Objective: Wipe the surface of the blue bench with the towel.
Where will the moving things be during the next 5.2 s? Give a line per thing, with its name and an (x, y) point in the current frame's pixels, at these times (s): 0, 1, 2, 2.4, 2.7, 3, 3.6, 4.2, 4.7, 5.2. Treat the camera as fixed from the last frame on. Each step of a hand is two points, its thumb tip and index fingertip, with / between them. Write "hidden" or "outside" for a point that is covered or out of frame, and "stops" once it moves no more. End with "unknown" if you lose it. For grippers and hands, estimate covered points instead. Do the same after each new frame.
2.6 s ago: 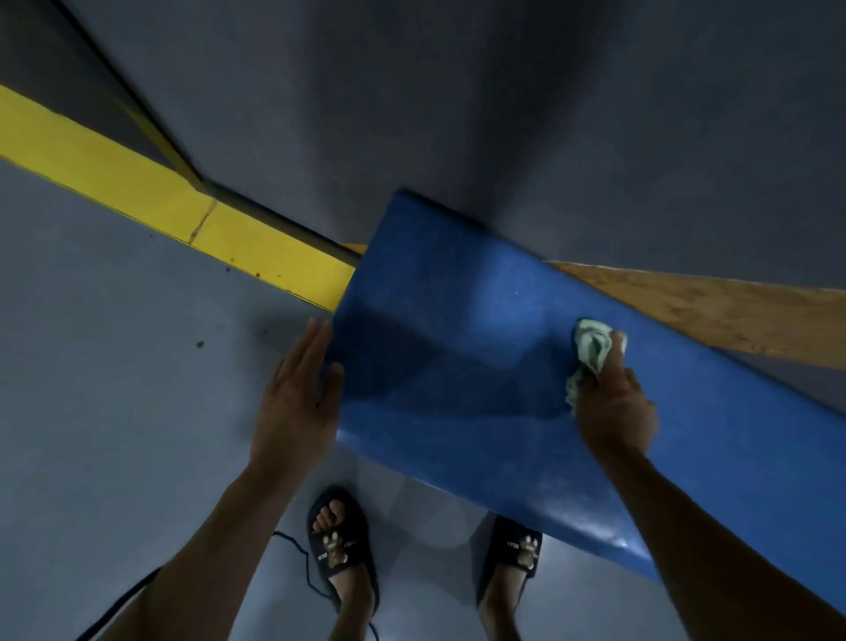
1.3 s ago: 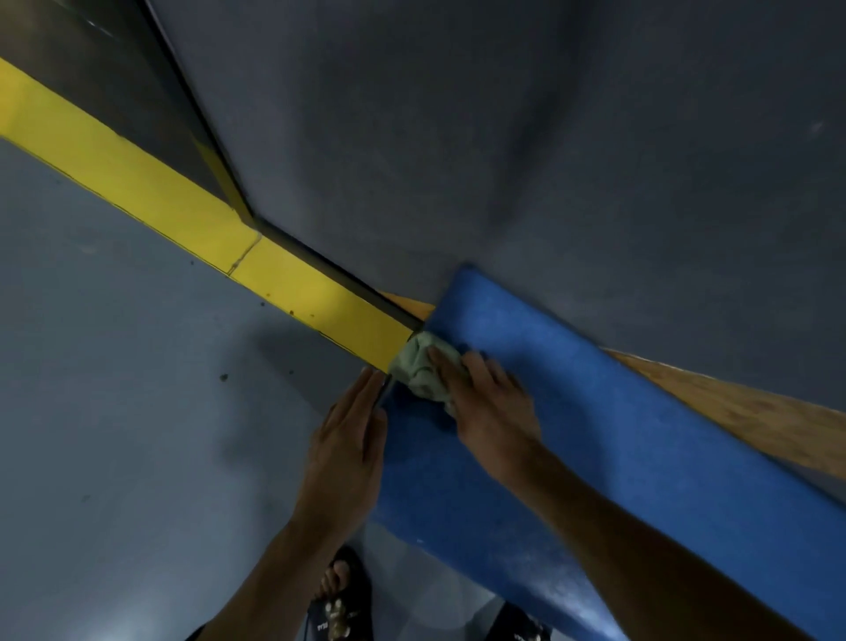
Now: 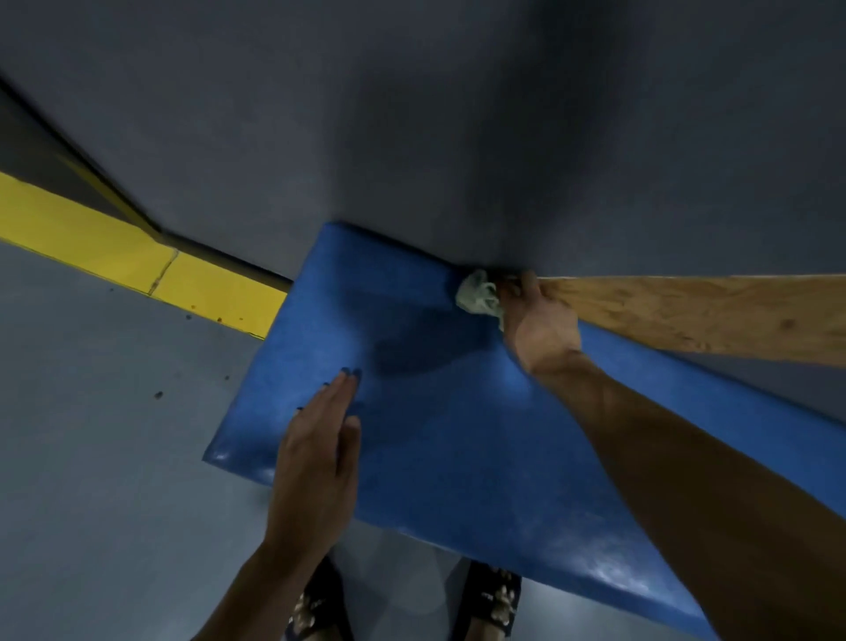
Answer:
light green towel: (478, 295) (512, 322) (432, 281) (287, 286) (271, 292) (213, 428) (232, 463) (562, 492) (780, 541) (539, 393)
left hand: (349, 414)/(351, 373) (297, 408)/(299, 371) (247, 396)/(250, 359) (173, 421)/(177, 381) (152, 440)/(153, 399) (124, 443)/(131, 402) (150, 454)/(165, 409) (392, 460)/(389, 419) (530, 493)/(522, 443) (445, 471)/(444, 423)
right hand: (509, 317)/(504, 286) (524, 353)/(532, 312) (441, 315)/(446, 272) (323, 291)/(301, 260) (283, 305)/(271, 284) (246, 429)/(202, 413) (256, 489)/(210, 459) (590, 540)/(575, 478) (781, 571)/(807, 549) (521, 441)/(550, 407)

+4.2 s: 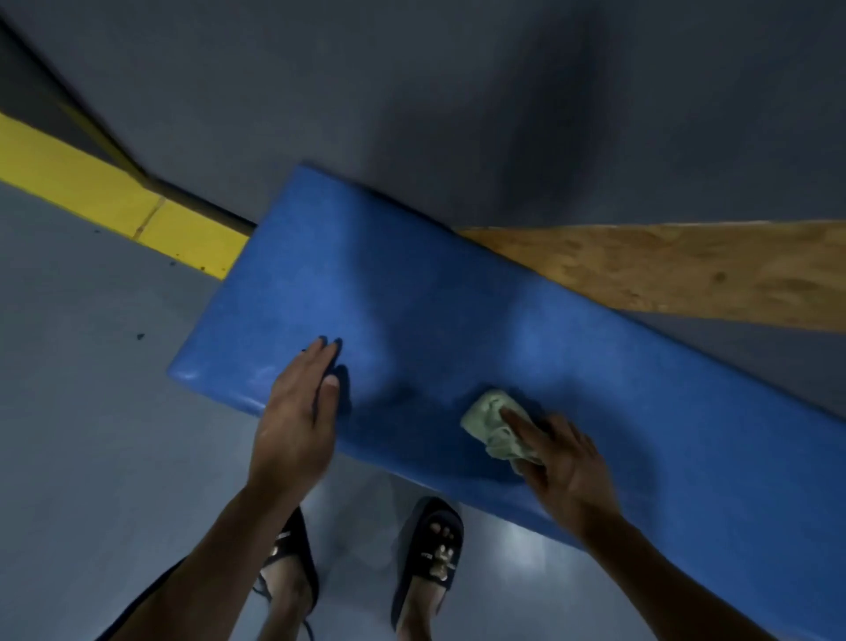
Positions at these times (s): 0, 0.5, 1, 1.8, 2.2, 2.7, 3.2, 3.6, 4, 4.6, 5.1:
light green towel: (497, 426) (696, 483) (486, 337) (528, 326) (332, 273) (314, 326) (490, 449) (742, 584) outside outside hidden
left hand: (330, 376)/(334, 343) (454, 411)/(455, 370) (376, 386)/(382, 345) (303, 346)/(310, 309) (227, 322)/(239, 288) (268, 332)/(280, 298) (467, 422)/(486, 389) (728, 581)/(712, 526) outside outside unknown
right hand: (519, 469)/(509, 412) (693, 509)/(721, 491) (465, 379)/(495, 350) (511, 358)/(548, 331) (377, 300)/(365, 262) (337, 372)/(339, 314) (512, 486)/(516, 436) (750, 640)/(766, 595) outside outside unknown

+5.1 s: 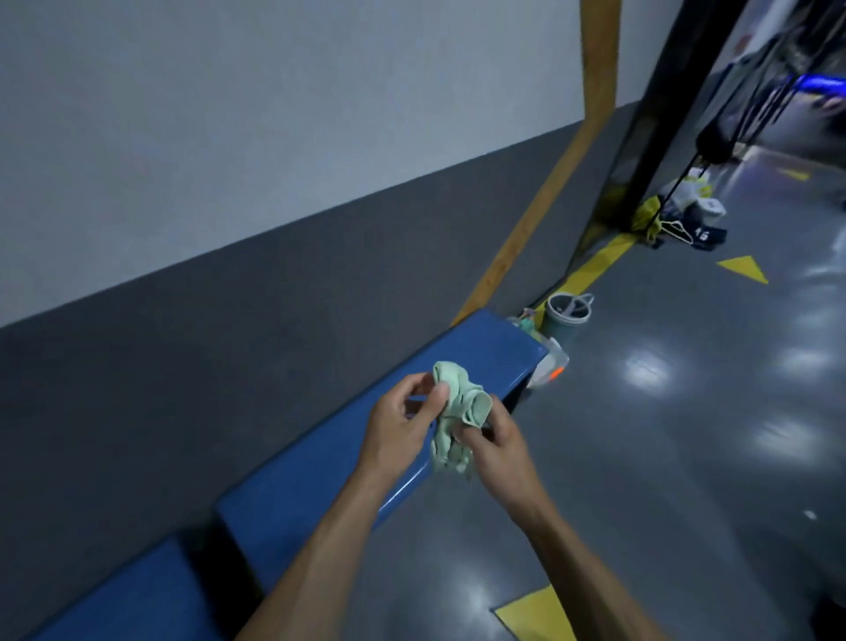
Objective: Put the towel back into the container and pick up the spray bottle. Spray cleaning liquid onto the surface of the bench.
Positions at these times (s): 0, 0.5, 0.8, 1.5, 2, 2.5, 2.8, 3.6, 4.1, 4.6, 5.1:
light green towel: (457, 411) (530, 321) (560, 299) (576, 293) (551, 306) (551, 324) (548, 331) (533, 348) stops
green translucent spray bottle: (526, 321) (526, 321) (526, 321) (526, 321) (526, 321) (526, 321) (526, 321) (526, 321) (525, 322) (528, 316) (547, 249)
left hand: (447, 385)/(449, 384) (520, 277)/(527, 284) (550, 242)/(559, 249) (585, 244)/(585, 250) (555, 259)/(558, 263) (549, 281)/(548, 286) (543, 298)/(540, 300) (528, 323)/(527, 319) (528, 317)/(528, 314) (528, 304)/(527, 302) (521, 235)/(523, 232)
right hand: (459, 430)/(454, 411) (570, 294)/(551, 294) (605, 258)/(580, 263) (604, 250)/(592, 258) (560, 262)/(559, 269) (554, 284)/(549, 289) (553, 296)/(546, 304) (545, 329)/(541, 328) (527, 323)/(527, 319) (525, 311)/(525, 312) (541, 243)/(533, 243)

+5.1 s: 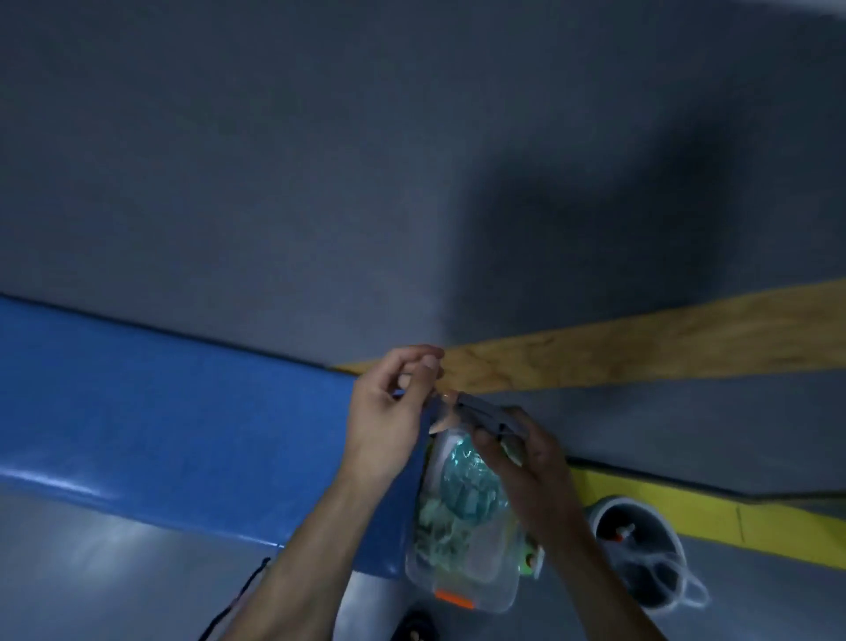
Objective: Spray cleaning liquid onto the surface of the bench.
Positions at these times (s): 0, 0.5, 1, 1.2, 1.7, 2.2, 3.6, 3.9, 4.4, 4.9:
green translucent spray bottle: (475, 465) hidden hidden hidden hidden hidden outside outside outside outside

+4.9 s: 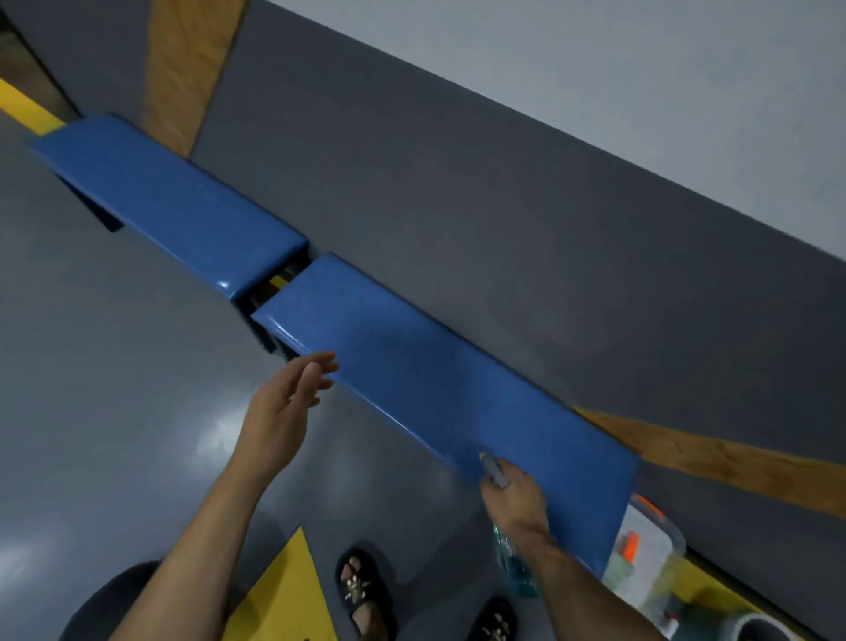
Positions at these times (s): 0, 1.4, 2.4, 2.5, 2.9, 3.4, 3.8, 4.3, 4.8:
green translucent spray bottle: (510, 545) (345, 283) (229, 236) (231, 225) (206, 202) (167, 183) (126, 150) (56, 139) (53, 94)
left hand: (315, 364)/(335, 357) (78, 176)/(110, 189) outside outside (18, 112)/(38, 128) (5, 118)/(20, 126) outside outside outside
right hand: (491, 485)/(488, 486) (326, 248)/(320, 253) (216, 201)/(220, 206) (218, 190)/(223, 195) (195, 177)/(198, 181) (160, 162)/(165, 166) (120, 124)/(126, 130) (50, 114)/(58, 124) (49, 75)/(47, 78)

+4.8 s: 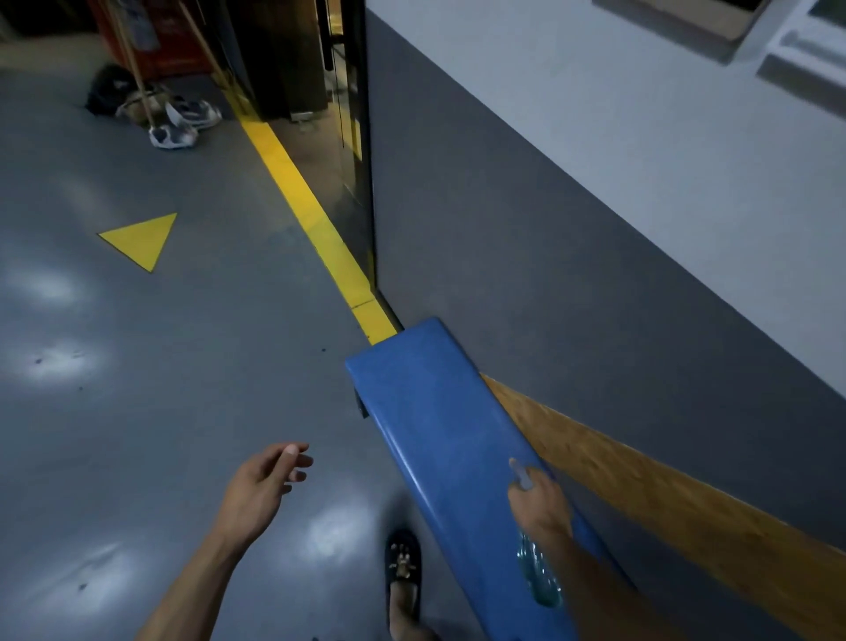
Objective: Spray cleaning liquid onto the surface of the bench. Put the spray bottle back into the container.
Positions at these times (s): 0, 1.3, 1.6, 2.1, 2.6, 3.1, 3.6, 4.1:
green translucent spray bottle: (537, 559) (355, 420) (347, 444) outside hidden hidden hidden hidden
left hand: (293, 448)/(307, 450) (208, 295)/(223, 301) (222, 299)/(237, 307) (454, 392)/(469, 408) unknown
right hand: (519, 486)/(509, 481) (351, 368)/(358, 363) (349, 389)/(348, 377) (500, 636)/(506, 626) unknown

